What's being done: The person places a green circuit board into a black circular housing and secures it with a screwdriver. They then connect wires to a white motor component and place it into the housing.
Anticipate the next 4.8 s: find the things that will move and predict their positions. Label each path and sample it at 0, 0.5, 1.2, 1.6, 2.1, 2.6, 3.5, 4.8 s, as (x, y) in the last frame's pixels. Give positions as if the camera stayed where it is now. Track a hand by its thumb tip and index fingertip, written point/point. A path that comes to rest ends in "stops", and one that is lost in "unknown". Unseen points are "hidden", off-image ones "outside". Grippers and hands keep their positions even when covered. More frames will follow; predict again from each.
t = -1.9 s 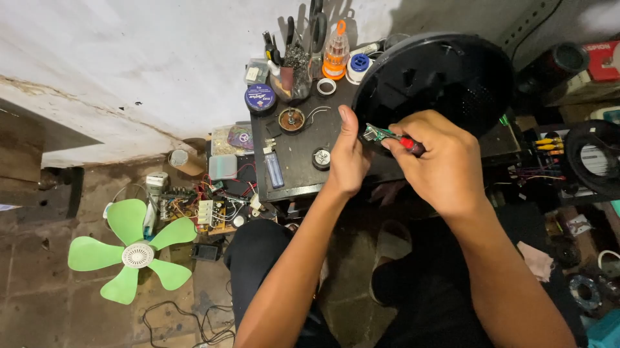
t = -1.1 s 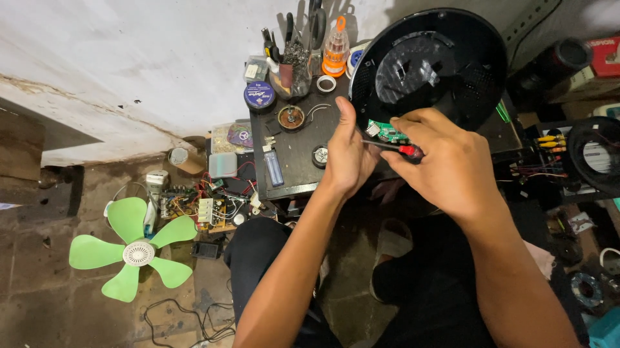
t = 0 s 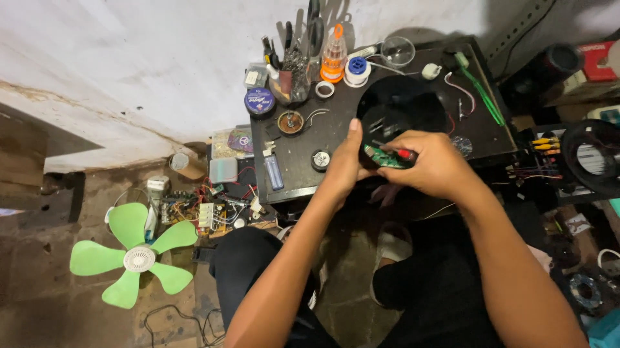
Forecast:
black circular housing: (401, 116) (383, 131) stops
green circuit board: (385, 158) (369, 165) (359, 167) (378, 165) stops
red-handled screwdriver: (399, 153) (385, 156) (375, 157) (413, 129) (443, 115) (440, 111) (451, 94) (470, 87)
left hand: (356, 113)/(369, 135) (347, 131)/(352, 149) (344, 134)/(346, 147) (341, 128)/(335, 133) (337, 124)/(323, 117) (336, 123)/(322, 117) (358, 117)/(358, 105) (438, 95)/(429, 96)
right hand: (383, 170)/(383, 151) (375, 179)/(376, 158) (372, 177)/(372, 162) (389, 139)/(393, 127) (435, 123)/(437, 122) (433, 120)/(433, 118) (431, 109)/(445, 91) (444, 93)/(454, 91)

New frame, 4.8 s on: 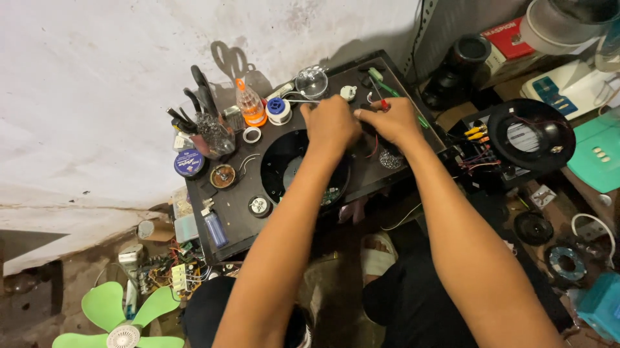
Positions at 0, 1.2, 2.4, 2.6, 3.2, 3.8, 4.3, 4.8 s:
black circular housing: (300, 169) (300, 169) (300, 169) (300, 169) (310, 171) (303, 155) (295, 146) (299, 145)
red-handled screwdriver: (383, 102) (292, 153) (291, 165) (293, 166) (306, 163) (316, 151) (314, 193) (311, 196)
left hand: (351, 119)/(345, 121) (258, 158)/(259, 154) (268, 160)/(270, 158) (268, 160)/(271, 157) (274, 173)/(264, 166) (257, 166)/(255, 154) (256, 170)/(251, 148) (260, 174)/(253, 149)
right hand: (359, 114)/(372, 108) (296, 160)/(286, 151) (294, 171)/(267, 159) (295, 170)/(270, 161) (309, 170)/(286, 161) (323, 159)/(300, 147) (317, 202)/(301, 191) (311, 200)/(299, 190)

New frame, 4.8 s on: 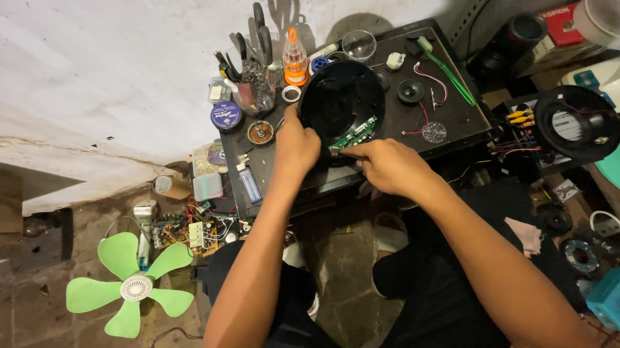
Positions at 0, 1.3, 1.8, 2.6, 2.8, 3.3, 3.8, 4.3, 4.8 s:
right hand: (361, 161)/(345, 152) (359, 159)/(345, 151) (356, 162)/(344, 154) (358, 171)/(351, 160) (358, 169)/(352, 161) (360, 174)/(360, 164) stops

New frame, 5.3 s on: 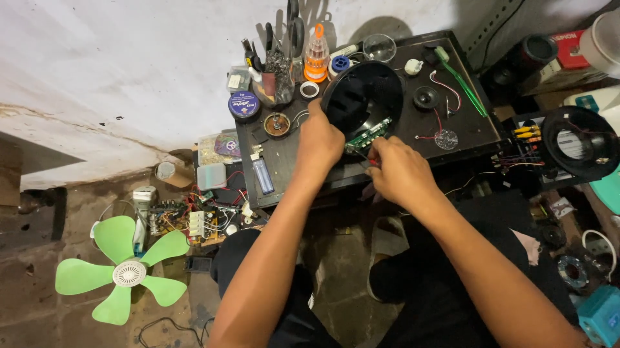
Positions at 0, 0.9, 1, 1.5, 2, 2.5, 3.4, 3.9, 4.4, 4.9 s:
black circular housing: (361, 108) (358, 105) (359, 106) (358, 106) (365, 120) (357, 117) stops
red-handled screwdriver: (372, 161) (371, 161) (367, 159) (366, 156) (372, 153) (359, 142) stops
left hand: (326, 126)/(316, 103) (323, 126)/(314, 106) (325, 126)/(316, 104) (324, 124)/(314, 105) (321, 131)/(322, 126) (321, 126)/(312, 118) (321, 126)/(314, 121) stops
right hand: (374, 171)/(374, 161) (371, 170)/(373, 161) (373, 165)/(376, 163) (372, 159)/(375, 160) (383, 156)/(381, 152) (364, 139)/(368, 141) (362, 130)/(369, 127) (361, 135)/(365, 136) (366, 132)/(364, 127) (365, 135)/(365, 130)

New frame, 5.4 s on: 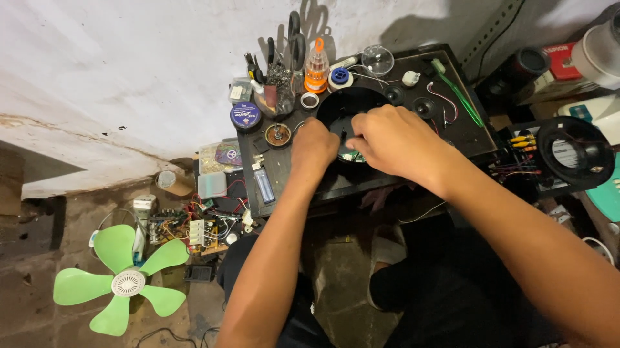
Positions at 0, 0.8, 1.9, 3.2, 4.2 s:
red-handled screwdriver: (356, 152) (356, 153) (389, 131) (399, 132) (399, 134)
left hand: (318, 138)/(315, 133) (319, 137)/(316, 132) (323, 132)/(309, 126) (386, 162)/(379, 141) (387, 162)/(378, 140)
right hand: (362, 142)/(368, 146) (361, 142)/(366, 142) (387, 125)/(389, 118) (402, 124)/(403, 118) (403, 127)/(404, 122)

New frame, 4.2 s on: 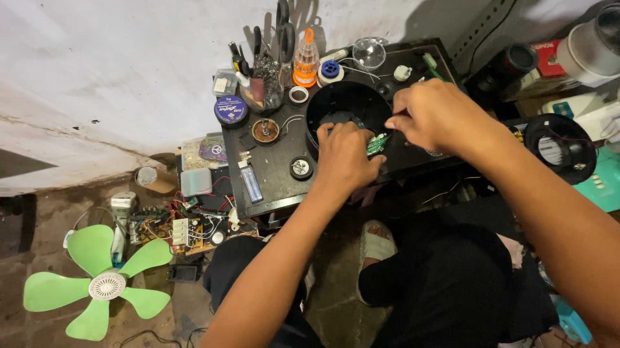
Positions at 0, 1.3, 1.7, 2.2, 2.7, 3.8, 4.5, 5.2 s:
left hand: (379, 160)/(370, 138) (378, 161)/(368, 130) (378, 162)/(368, 130) (348, 112)/(343, 91) (312, 116)/(311, 90) stops
right hand: (397, 124)/(398, 120) (395, 123)/(405, 126) (395, 128)/(405, 128) (402, 141)/(402, 128) (398, 137)/(406, 133) stops

